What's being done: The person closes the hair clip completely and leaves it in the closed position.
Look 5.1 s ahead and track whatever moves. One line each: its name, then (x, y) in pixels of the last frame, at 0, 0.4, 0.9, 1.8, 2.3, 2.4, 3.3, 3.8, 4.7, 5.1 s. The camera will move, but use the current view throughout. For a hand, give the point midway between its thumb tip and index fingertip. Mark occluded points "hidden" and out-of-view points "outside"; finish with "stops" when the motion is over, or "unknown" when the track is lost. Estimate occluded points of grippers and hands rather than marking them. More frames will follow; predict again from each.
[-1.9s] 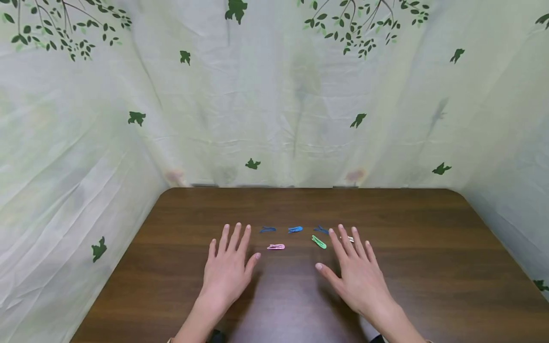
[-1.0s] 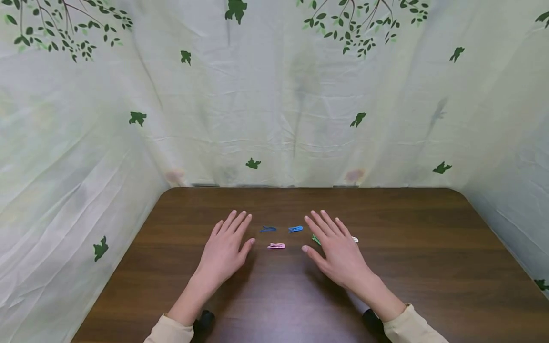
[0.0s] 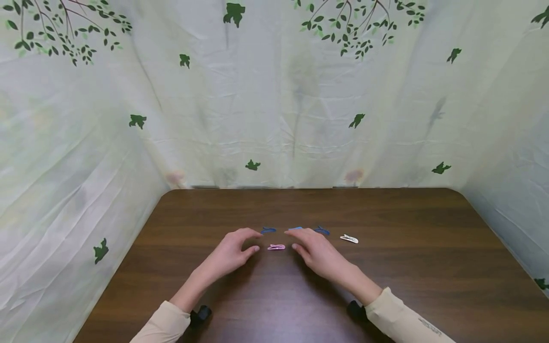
pink hair clip: (276, 248) (276, 248) (276, 248) (276, 247) (276, 249) (276, 249) (280, 246) (283, 244) (294, 245) (300, 249)
left hand: (252, 242) (254, 245) (257, 246) (258, 247) (258, 248) (258, 248) (255, 247) (257, 244) (269, 248) (276, 252)
right hand: (281, 240) (277, 242) (275, 244) (272, 247) (270, 248) (270, 249) (275, 247) (277, 244) (291, 245) (296, 248)

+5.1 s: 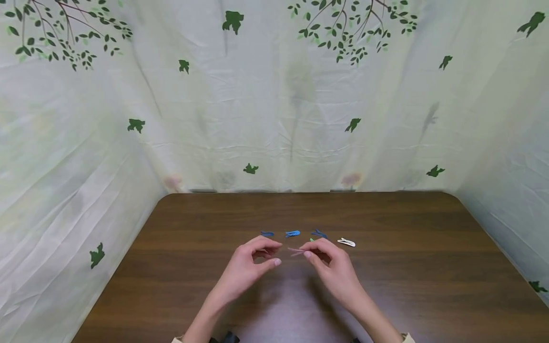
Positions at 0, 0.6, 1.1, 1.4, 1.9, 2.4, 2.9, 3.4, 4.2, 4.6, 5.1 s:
pink hair clip: (298, 252) (299, 257) (297, 259) (296, 260) (293, 261) (294, 261) (295, 260) (295, 258) (295, 262) stops
left hand: (274, 254) (283, 258) (286, 261) (285, 262) (283, 264) (284, 263) (284, 263) (284, 263) (282, 266) (281, 265) (277, 265)
right hand: (294, 251) (297, 255) (294, 258) (293, 260) (289, 262) (291, 260) (291, 260) (292, 258) (290, 261) (289, 264) (287, 266)

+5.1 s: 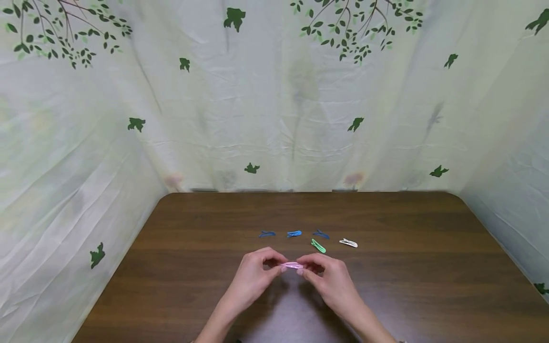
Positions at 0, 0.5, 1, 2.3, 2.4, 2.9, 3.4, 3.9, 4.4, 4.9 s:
pink hair clip: (293, 265) (288, 264) (282, 267) stops
left hand: (279, 266) (273, 266) (268, 269) (265, 267) (264, 267) (264, 266) (266, 257) (280, 252) (290, 251) (297, 250)
right hand: (289, 267) (284, 267) (280, 269) (276, 269) (276, 269) (278, 269) (288, 262) (306, 257) (316, 253) (316, 250)

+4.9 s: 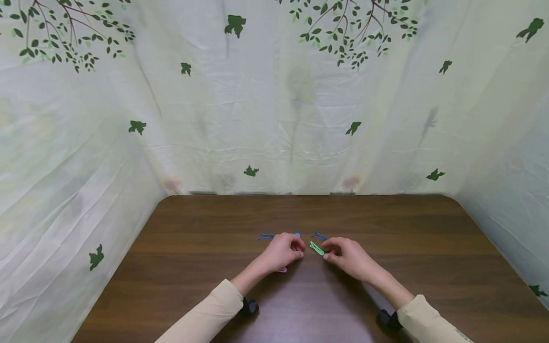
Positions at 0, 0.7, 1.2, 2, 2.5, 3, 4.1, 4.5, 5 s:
green hair clip: (317, 249) (317, 249) (315, 254) (316, 257) (315, 255) (316, 248) (311, 257) (310, 261) (304, 265)
left hand: (296, 252) (298, 250) (297, 252) (295, 255) (292, 253) (287, 250) (283, 263) (283, 267) (287, 269)
right hand: (314, 252) (311, 252) (312, 255) (311, 256) (309, 255) (311, 249) (308, 258) (307, 263) (303, 267)

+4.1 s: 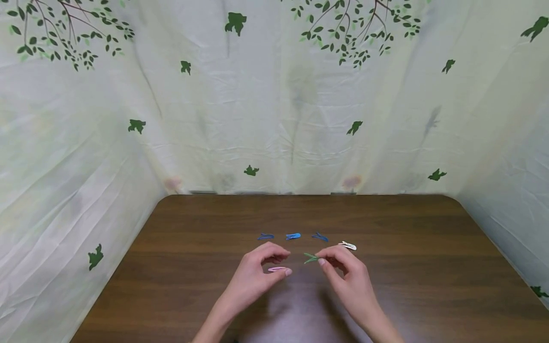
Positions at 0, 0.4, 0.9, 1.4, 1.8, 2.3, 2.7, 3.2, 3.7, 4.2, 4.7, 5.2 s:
green hair clip: (312, 258) (311, 263) (305, 266) (301, 269) (300, 269) (300, 271) (302, 276) (301, 272) (304, 273) (304, 273) (304, 270) (302, 262)
left hand: (283, 264) (284, 267) (288, 270) (289, 272) (287, 272) (287, 275) (289, 278) (290, 274) (290, 273) (289, 276) (289, 272) (286, 264)
right hand: (309, 259) (308, 264) (303, 268) (299, 271) (298, 272) (299, 274) (299, 275) (300, 269) (298, 275) (298, 277) (301, 274) (299, 265)

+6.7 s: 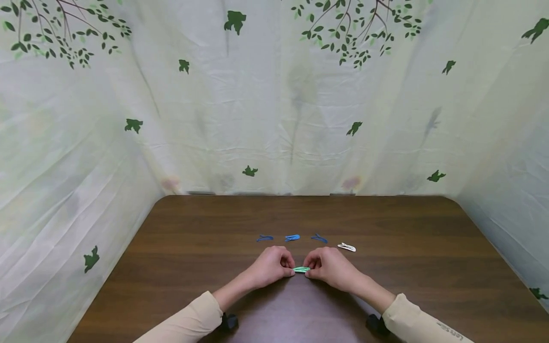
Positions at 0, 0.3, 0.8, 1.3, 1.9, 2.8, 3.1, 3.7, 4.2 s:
left hand: (286, 271) (287, 271) (287, 272) (276, 258) (258, 242) (245, 235) stops
right hand: (298, 272) (298, 272) (298, 272) (293, 257) (281, 242) (266, 234) (264, 234) (260, 238) (259, 239)

